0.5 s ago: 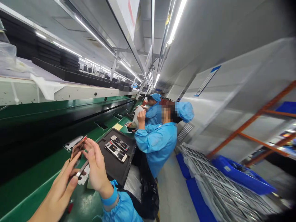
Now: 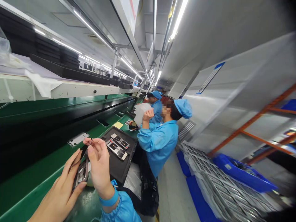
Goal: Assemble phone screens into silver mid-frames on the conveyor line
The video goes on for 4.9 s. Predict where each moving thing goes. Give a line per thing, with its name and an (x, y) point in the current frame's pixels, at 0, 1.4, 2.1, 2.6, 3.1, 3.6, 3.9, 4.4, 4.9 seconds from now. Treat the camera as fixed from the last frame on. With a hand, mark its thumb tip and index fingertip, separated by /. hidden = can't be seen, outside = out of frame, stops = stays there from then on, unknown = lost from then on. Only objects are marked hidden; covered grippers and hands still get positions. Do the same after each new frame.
silver phone mid-frame: (81, 175) (19, 221) (33, 197) (24, 187) (36, 188) (43, 186) (40, 179) (49, 210) (53, 212)
black phone screen: (85, 152) (65, 157) (88, 161) (79, 184) (70, 174) (54, 177) (46, 177) (51, 209) (54, 212)
left hand: (83, 178)/(85, 156) (4, 167)/(59, 153) (7, 159)/(45, 146) outside/(17, 150) (13, 169)/(28, 156) (38, 165)/(36, 159) (25, 161)/(35, 153) (50, 162)/(68, 162) (48, 170)/(65, 164)
right hand: (90, 145)/(91, 142) (79, 168)/(66, 175) (87, 180)/(80, 163) (78, 215)/(70, 186) (66, 216)/(63, 179) (51, 211)/(56, 174) (36, 216)/(43, 183) (72, 156)/(68, 179) (60, 169)/(73, 187)

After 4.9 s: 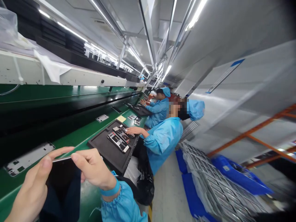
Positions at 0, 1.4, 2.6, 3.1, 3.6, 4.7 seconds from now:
silver phone mid-frame: (62, 191) (41, 180) (94, 123) hidden hidden hidden
black phone screen: (62, 191) (44, 179) (97, 122) (103, 118) stops
silver phone mid-frame: (102, 118) (102, 118) (102, 118) (102, 118) (132, 112) (66, 135)
left hand: (56, 154)/(72, 150) (17, 146)/(26, 143) (93, 109)/(90, 110) (104, 110)/(100, 109) (116, 115)/(112, 110) (52, 128)/(45, 122)
right hand: (69, 153)/(79, 172) (46, 219)/(43, 221) (119, 149)/(121, 142) (118, 151)/(121, 142) unknown

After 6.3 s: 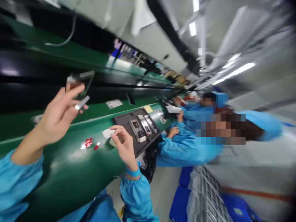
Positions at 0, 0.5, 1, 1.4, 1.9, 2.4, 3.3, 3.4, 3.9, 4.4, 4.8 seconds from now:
silver phone mid-frame: hidden (69, 128) (75, 147) (68, 134) (66, 143) (69, 146) (82, 129) (81, 129) (82, 129) (79, 126) (87, 133)
black phone screen: hidden (79, 95) (100, 118) (91, 106) (94, 114) (97, 118) (106, 134) (103, 139) (97, 143) (103, 145) (92, 132)
right hand: (108, 135)/(109, 140) (84, 145)/(89, 148) (110, 132)/(97, 134) (88, 144)/(84, 138) (108, 134)/(94, 131) unknown

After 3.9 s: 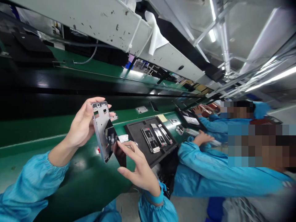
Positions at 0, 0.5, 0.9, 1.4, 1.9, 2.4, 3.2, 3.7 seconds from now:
silver phone mid-frame: (103, 131) (100, 128) (108, 136) (101, 129) (110, 150) (118, 162) (93, 138) (87, 137)
black phone screen: (116, 145) (120, 147) (111, 133) (103, 128) (105, 147) (112, 157) (97, 137) (92, 136)
left hand: (93, 100)/(104, 101) (93, 98)/(98, 99) (109, 112)/(107, 110) (105, 107)/(105, 107) (118, 117)/(126, 128) (122, 133)/(129, 134) (69, 95)/(95, 104) (57, 91)/(88, 99)
right hand: (116, 170)/(116, 142) (124, 173)/(122, 145) (112, 160)/(116, 132) (95, 148)/(102, 126) (133, 127)/(114, 136) (130, 135)/(127, 148) (110, 162)/(103, 175) (107, 161)/(105, 175)

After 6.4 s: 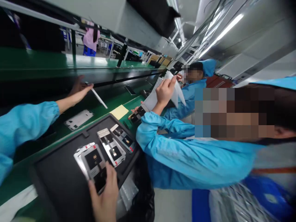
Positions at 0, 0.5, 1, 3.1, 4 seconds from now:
silver phone mid-frame: (96, 96) (39, 215) (24, 203) (11, 192) (15, 174)
black phone screen: (96, 168) outside hidden hidden hidden
right hand: (92, 184)/(100, 167) outside unknown

